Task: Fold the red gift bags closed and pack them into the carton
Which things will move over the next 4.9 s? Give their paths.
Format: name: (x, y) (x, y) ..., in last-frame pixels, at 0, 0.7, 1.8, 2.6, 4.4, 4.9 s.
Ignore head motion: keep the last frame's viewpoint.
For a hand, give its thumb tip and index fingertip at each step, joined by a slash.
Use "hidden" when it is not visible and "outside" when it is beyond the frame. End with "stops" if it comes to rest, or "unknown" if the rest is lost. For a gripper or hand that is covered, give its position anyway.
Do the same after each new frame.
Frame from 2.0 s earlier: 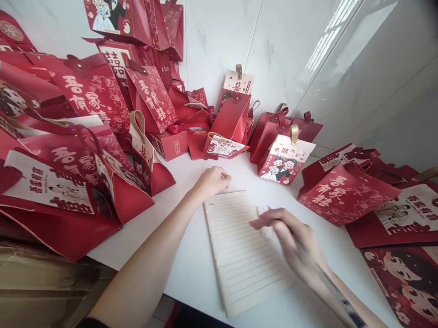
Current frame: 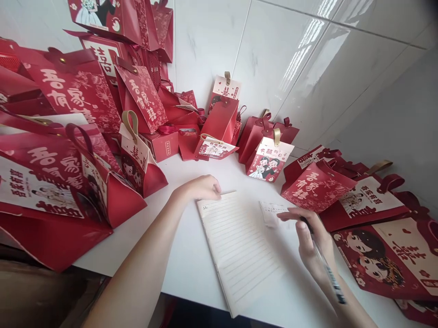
clear pen with black grip: (323, 260) (268, 217) (307, 206) (291, 213) (286, 196) (235, 189)
small white paper note: (275, 215) (293, 216) stops
lined notepad: (240, 248) (264, 251) (284, 253) (284, 256) hidden hidden
left hand: (218, 200)/(219, 195) (237, 198)/(235, 196) (244, 210)/(239, 205) (245, 209)/(239, 205) unknown
right hand: (293, 218)/(285, 212) (255, 204)/(249, 228) (280, 186)/(284, 192) (266, 194)/(267, 203) (270, 188)/(266, 200) (216, 184)/(226, 200)

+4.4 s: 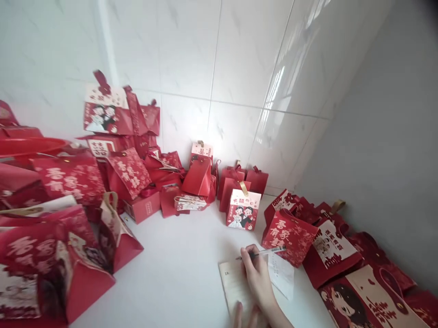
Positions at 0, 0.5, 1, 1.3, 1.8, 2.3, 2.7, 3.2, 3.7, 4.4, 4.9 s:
clear pen with black grip: (260, 253) (199, 260) (202, 265) stops
right hand: (242, 247)/(244, 260) (178, 260)/(194, 271) (194, 268)/(201, 282) stops

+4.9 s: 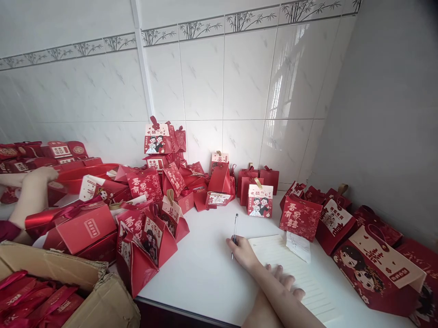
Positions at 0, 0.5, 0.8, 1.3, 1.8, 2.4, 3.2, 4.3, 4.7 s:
clear pen with black grip: (234, 236) (234, 237) (234, 236) (234, 237) (234, 237) (249, 227) (284, 227) (293, 252) (311, 255)
small white paper note: (298, 246) (298, 246) (298, 246) (298, 246) (298, 246) (298, 246) (298, 246) (298, 230) (301, 244)
left hand: (296, 309)/(295, 276) (299, 313)/(299, 290) (304, 318)/(302, 300) (296, 312)/(299, 280) (301, 315)/(299, 295) outside/(314, 306) (311, 326)/(304, 294) (299, 305)/(300, 294) (296, 300)/(299, 297)
right hand: (228, 239)/(234, 248) (228, 239)/(233, 248) (228, 240)/(233, 248) (228, 240)/(233, 248) (228, 240)/(234, 247) (236, 230)/(242, 239) (266, 226)/(266, 231) (280, 229)/(279, 234) (297, 240)/(303, 244)

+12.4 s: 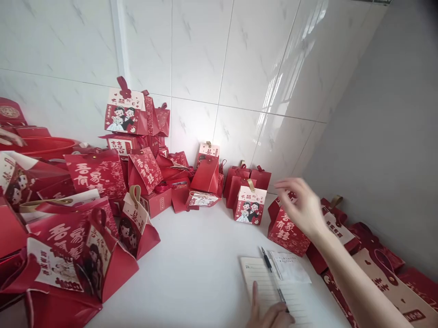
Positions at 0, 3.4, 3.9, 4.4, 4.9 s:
red gift box with ribbon bow: (157, 200) (174, 193) (199, 215) (241, 231) (226, 242)
right hand: (269, 191)/(266, 186) (145, 209)/(162, 188) (201, 225)/(215, 191) (240, 251)/(264, 219) (242, 261)/(246, 236)

